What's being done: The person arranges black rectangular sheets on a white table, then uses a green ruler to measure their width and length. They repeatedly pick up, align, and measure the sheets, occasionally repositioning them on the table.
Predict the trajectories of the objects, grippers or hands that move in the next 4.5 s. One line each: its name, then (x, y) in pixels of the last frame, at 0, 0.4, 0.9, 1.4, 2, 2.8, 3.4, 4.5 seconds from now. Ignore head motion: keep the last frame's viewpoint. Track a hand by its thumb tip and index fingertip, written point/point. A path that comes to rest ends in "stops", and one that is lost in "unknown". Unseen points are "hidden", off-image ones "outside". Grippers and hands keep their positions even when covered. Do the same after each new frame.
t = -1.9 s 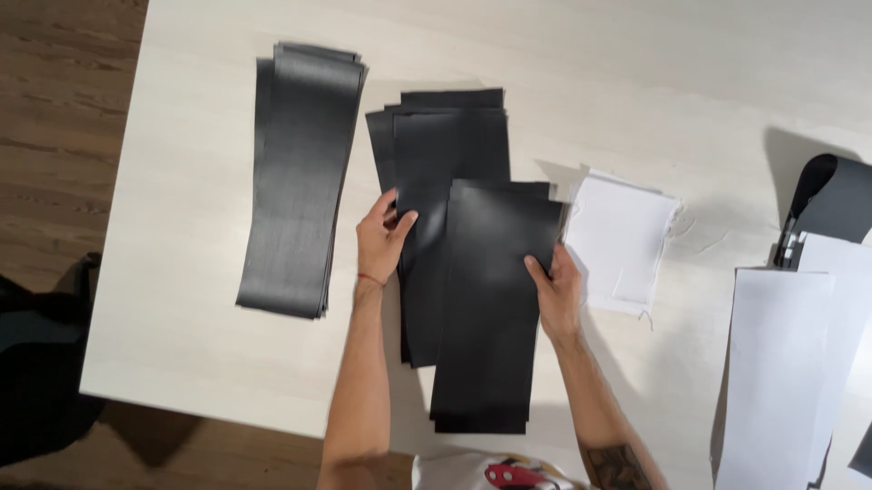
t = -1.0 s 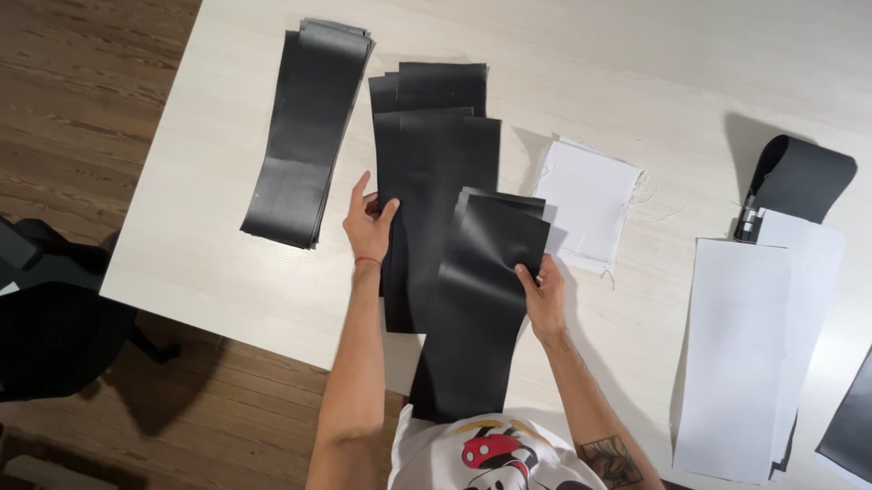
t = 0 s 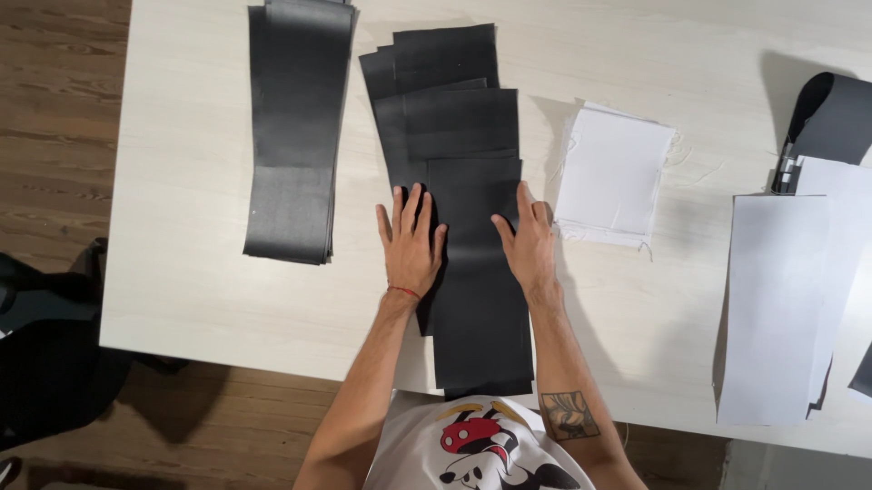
bunch of black sheets: (480, 276) (480, 276) (462, 276) (314, 197) (313, 185) (316, 213) (318, 218) (636, 315)
bunch of glossy black sheets: (456, 136) (456, 136) (456, 136) (456, 136) (456, 136) (456, 136) (456, 136) (469, 221)
stack of narrow black sheets: (296, 129) (296, 129) (296, 129) (296, 129) (299, 31) (262, 65) (261, 65) (285, 141)
left hand: (445, 223)/(431, 194) (438, 222)/(424, 190) (431, 244)/(398, 207) (284, 158)/(258, 124) (281, 154)/(263, 117) (280, 193)/(254, 158) (280, 190)/(248, 157) (505, 328)/(491, 287)
right hand: (495, 214)/(523, 182) (493, 214)/(522, 177) (473, 229)/(471, 204) (333, 146)/(353, 113) (341, 152)/(366, 108) (327, 169)/(349, 128) (321, 181)/(358, 133) (653, 285)/(678, 257)

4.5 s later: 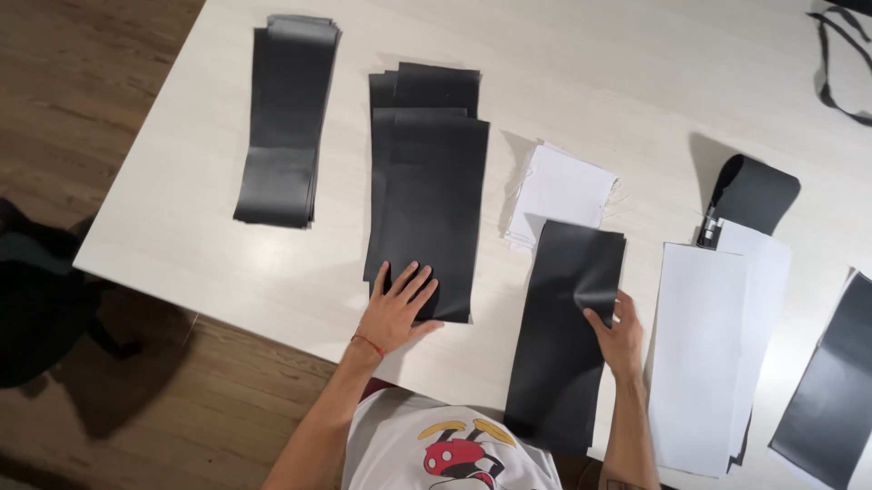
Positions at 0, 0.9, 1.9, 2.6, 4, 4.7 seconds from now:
bunch of black sheets: (567, 333) (562, 299) stops
bunch of glossy black sheets: (429, 218) (422, 216) (429, 201) (386, 276) (397, 273) (402, 296)
bunch of wide black sheets: hidden hidden (423, 134) (411, 150) (429, 188) (429, 191)
left hand: (444, 323)/(438, 282) (443, 317)/(442, 305) (403, 194)/(410, 186) (335, 290)/(355, 310) (342, 272)/(359, 274) (344, 290)/(358, 292)
right hand: (586, 310)/(611, 290) (470, 288)/(485, 255) (504, 149)/(514, 147) (510, 147)/(479, 167) (470, 102)/(476, 90) (469, 124)/(489, 135)

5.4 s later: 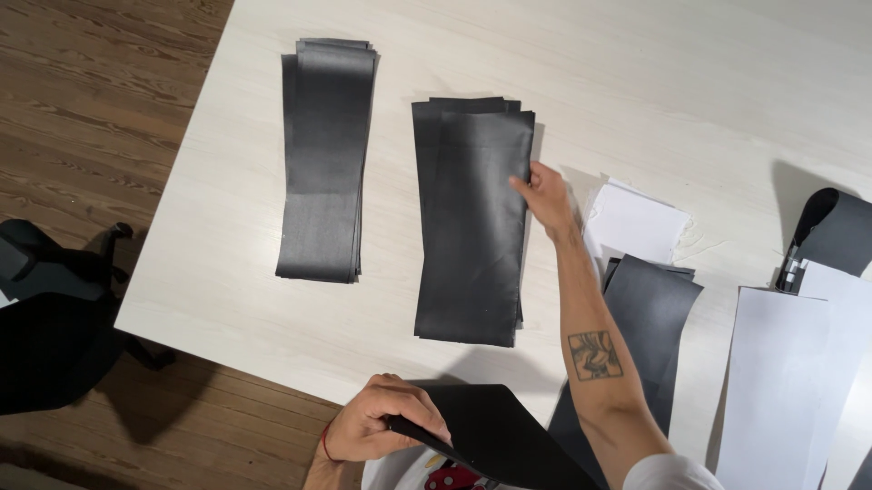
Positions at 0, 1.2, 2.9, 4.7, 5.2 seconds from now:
bunch of glossy black sheets: (497, 433) (657, 360) (603, 332) (661, 342) (661, 342)
bunch of wide black sheets: (476, 227) (470, 228) (409, 246) hidden (460, 334)
green ruler: hidden hidden hidden outside (774, 383)
left hand: (427, 436)/(441, 432) (426, 134)/(426, 115) (398, 235)/(385, 208) unknown
right hand: (511, 177)/(538, 186) (690, 347)/(690, 329) (646, 326)/(687, 304) outside (786, 406)/(762, 373)

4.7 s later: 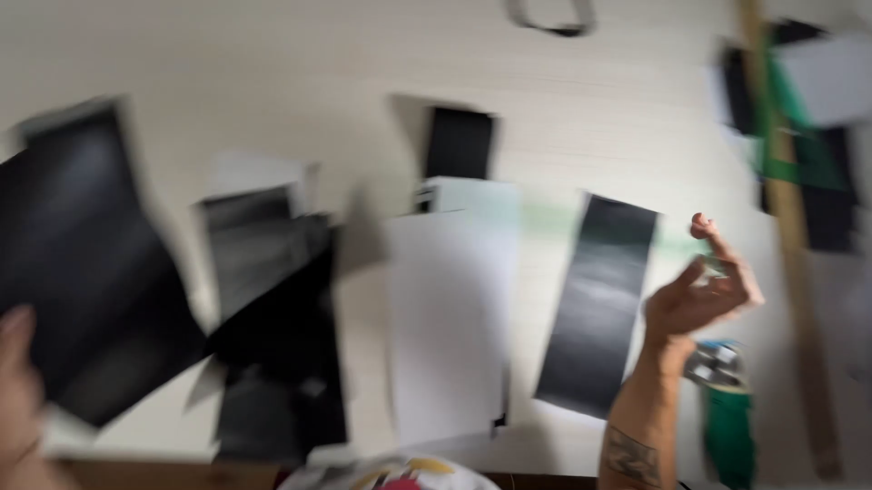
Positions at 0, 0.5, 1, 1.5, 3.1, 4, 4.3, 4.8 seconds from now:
bunch of wide black sheets: hidden (32, 377) (47, 374) (48, 358) (14, 353) (43, 339) (59, 339) (55, 338)
green ruler: (599, 229) (241, 317) (153, 344) (136, 348) (102, 366) (110, 351) (136, 353) (140, 352)
right hand: (699, 264)/(708, 242) (240, 338)/(242, 309) (72, 388)/(48, 359) (44, 384)/(49, 350) (56, 385)/(40, 349) (49, 379)/(49, 341) (158, 365)/(169, 335) (165, 363)/(170, 336)

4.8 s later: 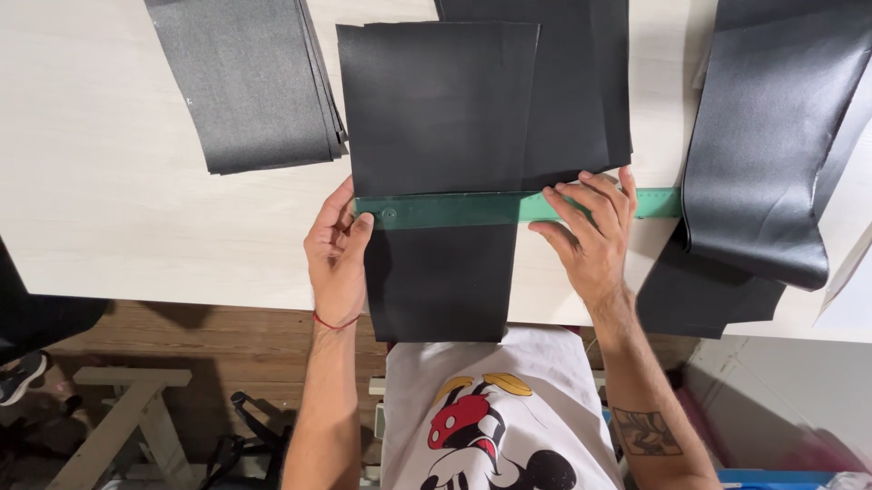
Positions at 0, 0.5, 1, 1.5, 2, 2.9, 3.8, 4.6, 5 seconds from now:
bunch of wide black sheets: (439, 182) (442, 185) (443, 188) (449, 199) (183, 212) (155, 165) (98, 161) stops
stack of black sheets: (572, 75) (572, 75) (572, 75) (572, 75) (572, 75) (572, 75) (521, 202) (487, 141) (496, 112)
green ruler: (518, 207) (525, 208) (519, 223) (636, 191) (653, 218) (627, 211) (641, 231) (557, 197) (557, 181)
left hand: (367, 214)/(356, 175) (363, 215)/(347, 178) (365, 215)/(352, 179) (384, 217)/(364, 187) (61, 240)/(17, 230) (83, 188)/(15, 170) (456, 314)/(464, 274) (434, 224)/(419, 180) (433, 221)/(421, 178)
right hand: (526, 220)/(546, 189) (524, 221)/(542, 187) (525, 222)/(540, 185) (601, 200)/(645, 170) (601, 192)/(640, 147) (606, 193)/(653, 171) (629, 226)/(621, 186) (559, 205)/(556, 181) (559, 198)/(560, 176)

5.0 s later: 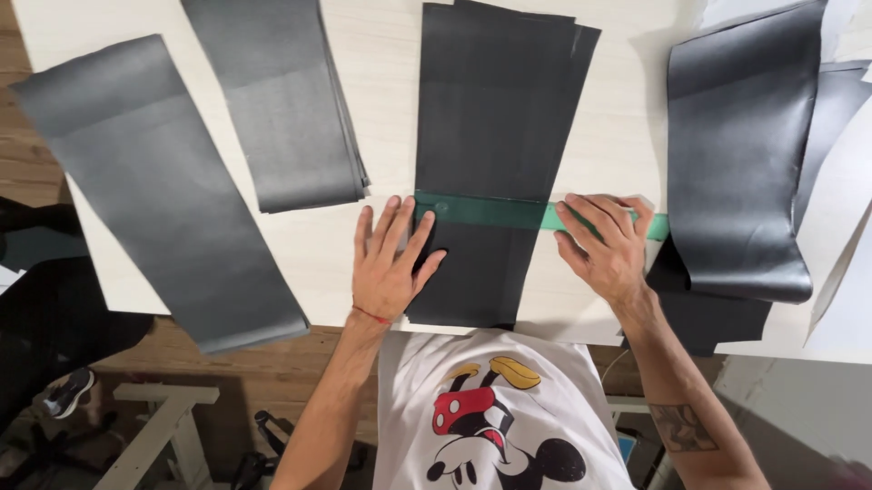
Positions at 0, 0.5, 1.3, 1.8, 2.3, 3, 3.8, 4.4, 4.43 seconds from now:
stack of black sheets: (490, 166) (491, 159) (480, 158) (480, 160) (488, 171) (490, 188) (501, 172) (496, 142) (498, 141)
thin bunch of black sheets: hidden hidden hidden hidden hidden (483, 184) (528, 236) (501, 217) (504, 216)
green ruler: (542, 216) (546, 204) (523, 207) (524, 204) (556, 191) (674, 219) stops
left hand: (446, 248)/(435, 213) (446, 247)/(434, 212) (441, 246)/(430, 211) (441, 245)/(431, 210) (443, 247)/(429, 209) (465, 182)/(425, 109) (479, 205)/(500, 172) (466, 70)/(447, 56) (466, 74)/(450, 68)
right hand: (554, 228)/(553, 210) (557, 225)/(555, 210) (552, 223)/(551, 207) (552, 224)/(553, 206) (572, 215)/(578, 193) (536, 188)/(570, 146) (602, 166)/(603, 144) (555, 153)/(565, 144) (558, 154)/(567, 145)

